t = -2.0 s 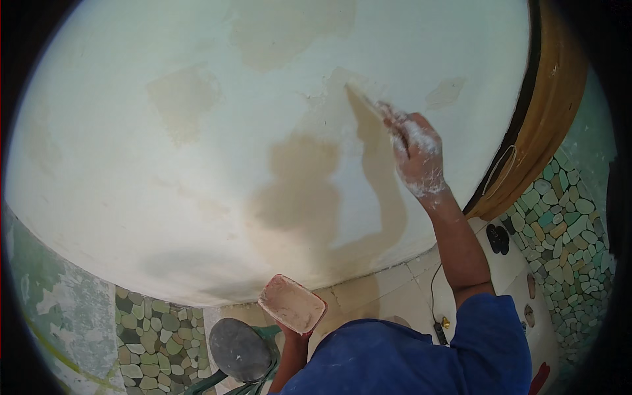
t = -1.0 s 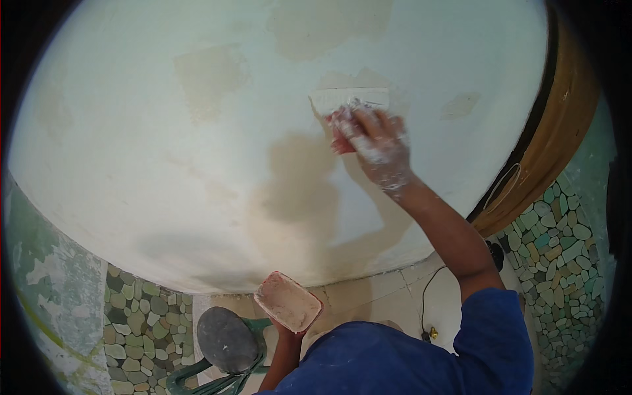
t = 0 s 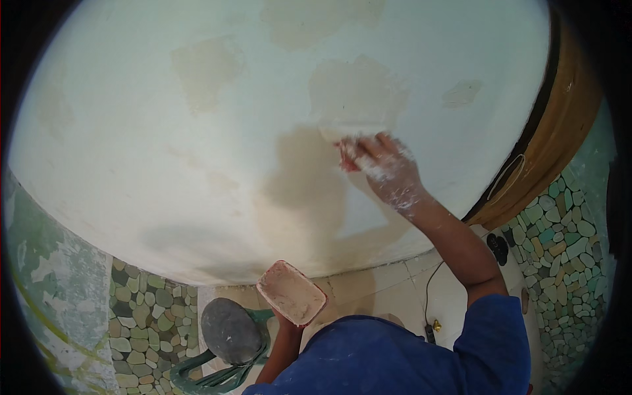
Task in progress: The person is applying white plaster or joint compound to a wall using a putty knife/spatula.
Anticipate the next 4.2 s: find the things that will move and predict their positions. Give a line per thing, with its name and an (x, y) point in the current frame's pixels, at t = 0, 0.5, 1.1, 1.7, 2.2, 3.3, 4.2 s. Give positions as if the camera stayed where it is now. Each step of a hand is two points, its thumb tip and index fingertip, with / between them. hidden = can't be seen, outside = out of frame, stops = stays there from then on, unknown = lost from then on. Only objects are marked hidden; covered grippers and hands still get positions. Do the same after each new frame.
red-handled putty knife: (351, 144) (350, 181) (367, 164) (373, 164) (377, 164) (336, 204) (352, 239)
red plastic tub of plaster: (291, 292) (294, 288) (281, 288) (265, 279) (265, 278) (255, 282) (247, 280)
left hand: (269, 291)/(284, 274) (274, 288)/(290, 273) (270, 283)/(288, 270) (253, 273)/(276, 264) (256, 275)/(266, 269) (244, 274)/(261, 266) (239, 272)/(257, 267)
right hand: (361, 161)/(348, 142) (359, 197)/(348, 180) (364, 170)/(370, 157) (389, 175)/(380, 153) (394, 182)/(382, 160) (347, 213)/(348, 198) (362, 248)/(364, 238)

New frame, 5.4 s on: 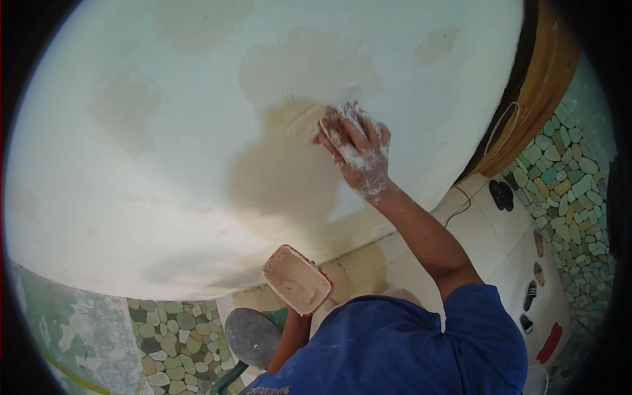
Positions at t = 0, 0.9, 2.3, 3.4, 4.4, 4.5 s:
red-handled putty knife: (320, 126) (393, 100) (406, 98) (327, 164) (246, 214) (242, 210)
red plastic tub of plaster: (296, 279) (307, 281) (286, 284) (298, 229) (248, 243) (247, 243)
left hand: (284, 276)/(301, 262) (292, 280)/(306, 263) (270, 284)/(288, 268) (229, 255)/(262, 208) (201, 260)/(232, 225) (198, 261)/(231, 223)
right hand: (336, 150)/(324, 125) (395, 130)/(393, 102) (431, 103)/(420, 94) (365, 172)/(342, 155) (263, 237)/(251, 218) (261, 237)/(249, 216)

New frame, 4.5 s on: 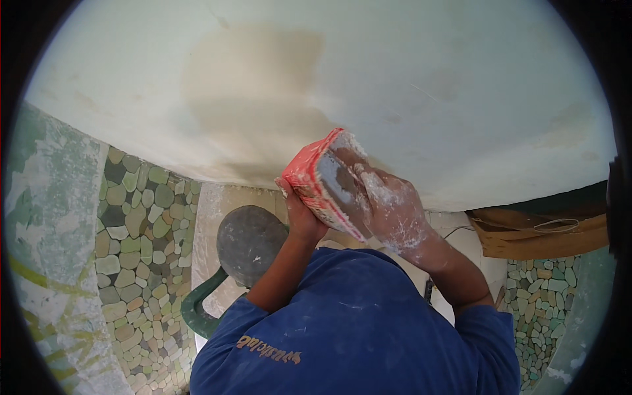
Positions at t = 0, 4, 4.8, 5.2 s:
red-handled putty knife: (355, 163) (333, 204) (327, 207) (358, 185)
left hand: (272, 179)/(315, 156) (256, 184)/(288, 159) (272, 176)/(297, 157) (273, 172)/(303, 149)
right hand: (362, 193)/(360, 172) (349, 220)/(341, 199) (343, 222)/(333, 202) (379, 210)/(373, 189)

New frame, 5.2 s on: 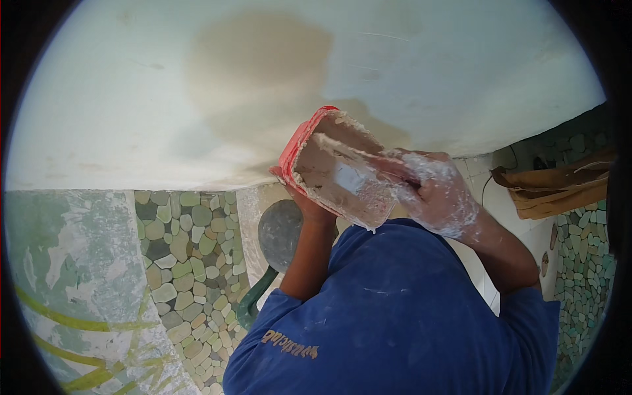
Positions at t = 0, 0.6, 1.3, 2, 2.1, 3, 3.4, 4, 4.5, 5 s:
red-handled putty knife: (363, 161) (390, 158) (386, 201) (406, 199) (406, 198) (405, 175) (392, 180) (431, 37) (437, 39) (431, 18)
red plastic tub of plaster: (339, 169) (348, 159) (338, 155) (352, 153) (351, 153) (375, 162) (356, 158) (339, 166) stops
left hand: (274, 172)/(299, 137) (280, 163)/(312, 128) (281, 162)/(318, 130) (295, 156)/(332, 125) (297, 156)/(334, 126) (316, 148)/(352, 128) (299, 154)/(330, 129) (283, 171)/(311, 145) stops
right hand: (395, 184)/(382, 161) (412, 178)/(406, 155) (409, 209)/(398, 191) (420, 206)/(418, 186) (419, 208)/(418, 185) (418, 186)/(415, 165) (413, 190)/(403, 172) (438, 56)/(433, 39) (446, 56)/(442, 42) (459, 33)/(450, 19)

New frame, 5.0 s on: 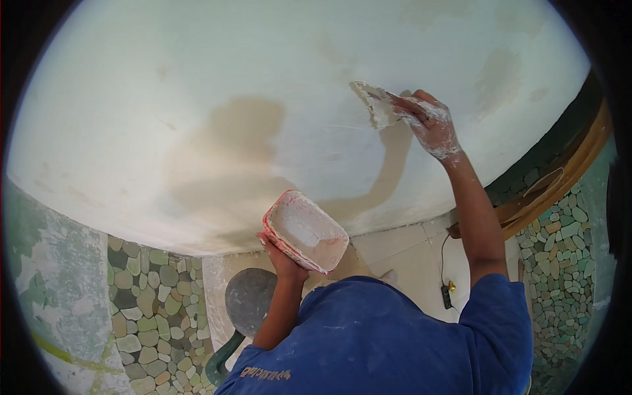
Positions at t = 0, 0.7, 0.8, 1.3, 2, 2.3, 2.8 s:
red-handled putty knife: (383, 104) (397, 114) (389, 131) (404, 113) (404, 100) (509, 93) (478, 142)
red plastic tub of plaster: (305, 232) (308, 227) (321, 216) (336, 219) (328, 229) (324, 229) (366, 204)
left hand: (257, 234)/(281, 214) (262, 225)/(288, 202) (277, 216)/(300, 194) (298, 207)/(323, 191) (293, 214)/(321, 199) (291, 218)/(318, 201) (342, 192)/(364, 179)
right hand: (404, 113)/(398, 102) (416, 127)/(409, 108) (407, 143)/(399, 129) (430, 134)/(417, 109) (410, 112)/(419, 92) (501, 94)/(519, 84) (470, 150)/(491, 134)

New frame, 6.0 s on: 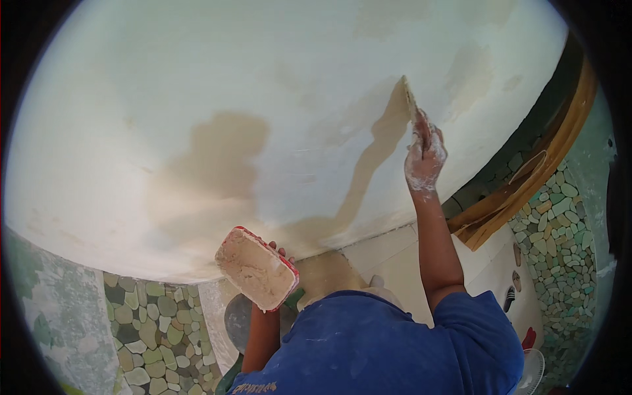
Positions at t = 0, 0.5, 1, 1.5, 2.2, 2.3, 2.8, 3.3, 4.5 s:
red-handled putty knife: (416, 115) (428, 104) (435, 89) (447, 62) (413, 79) (435, 36) (336, 77) (289, 50) (356, 180)
red plastic tub of plaster: (257, 268) (252, 276) (254, 271) (257, 269) (261, 270) (260, 274) (263, 274) (264, 278) (275, 268)
left hand: (241, 263)/(259, 240) (236, 271)/(254, 247) (240, 266)/(257, 242) (244, 268)/(258, 244) (249, 266)/(262, 248) (249, 271)/(260, 251) (250, 271)/(263, 250) (252, 275)/(266, 253) (263, 266)/(280, 247)
right hand: (410, 136)/(413, 121) (430, 130)/(424, 115) (427, 118)/(428, 101) (435, 89)/(442, 63) (421, 91)/(417, 79) (429, 63)/(432, 39) (346, 101)/(340, 74) (308, 71)/(293, 50) (373, 181)/(357, 172)

